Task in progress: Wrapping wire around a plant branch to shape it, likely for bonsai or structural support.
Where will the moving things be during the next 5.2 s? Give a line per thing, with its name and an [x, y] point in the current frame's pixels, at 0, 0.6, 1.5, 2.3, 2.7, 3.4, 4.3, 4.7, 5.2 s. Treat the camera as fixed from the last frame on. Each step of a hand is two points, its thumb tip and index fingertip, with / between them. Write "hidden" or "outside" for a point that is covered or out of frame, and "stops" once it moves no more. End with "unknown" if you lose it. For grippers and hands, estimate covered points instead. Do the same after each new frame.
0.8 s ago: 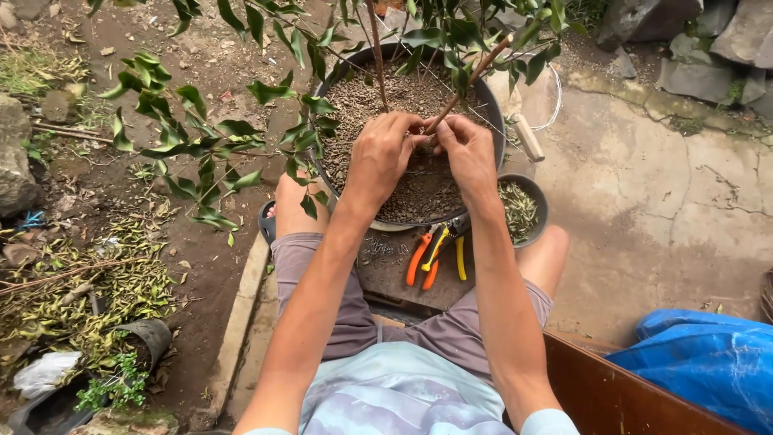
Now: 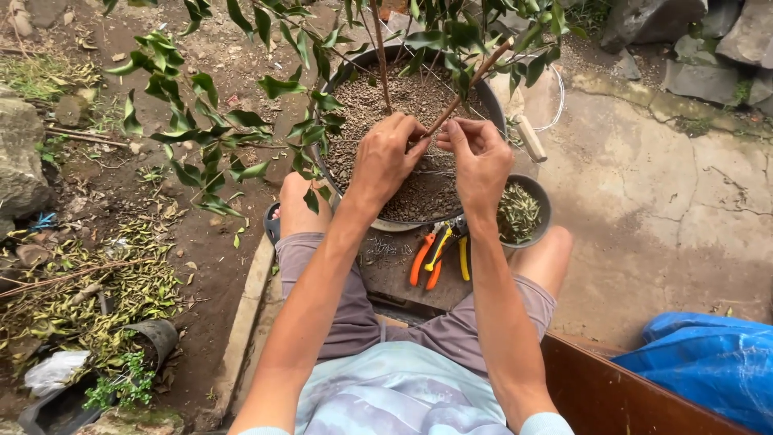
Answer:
thin silver wire: [469, 110] [478, 111] [504, 130] [482, 116] [477, 109] [501, 130] [446, 117] [444, 119] [490, 118]
right hand: [450, 125]/[453, 125] [438, 144]/[438, 135] [433, 106]/[427, 85] [443, 134]/[446, 120] [446, 122]/[444, 122] [452, 101]/[459, 101] [454, 124]/[454, 110] [452, 126]/[455, 114] [436, 128]/[440, 117]

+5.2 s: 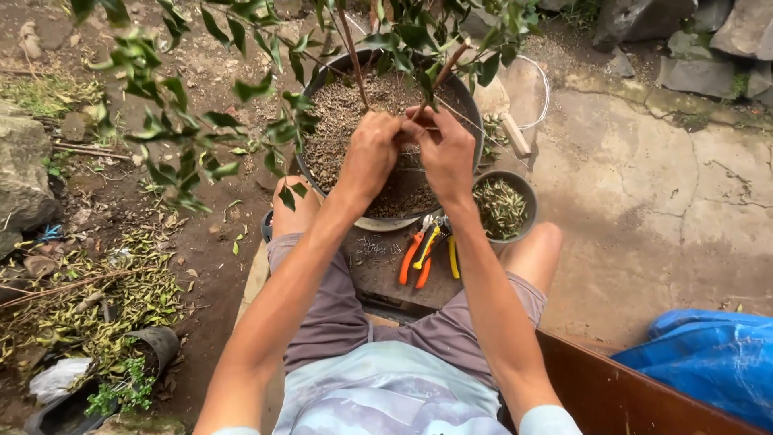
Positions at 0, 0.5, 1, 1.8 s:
thin silver wire: [459, 115] [423, 107] [417, 114] [410, 120]
left hand: [400, 135]/[402, 141] [409, 131]/[409, 115] [409, 133]/[408, 125] [394, 135]/[405, 131]
right hand: [404, 125]/[409, 115] [420, 113]/[412, 117] [410, 113]/[409, 108] [412, 111]/[409, 113]

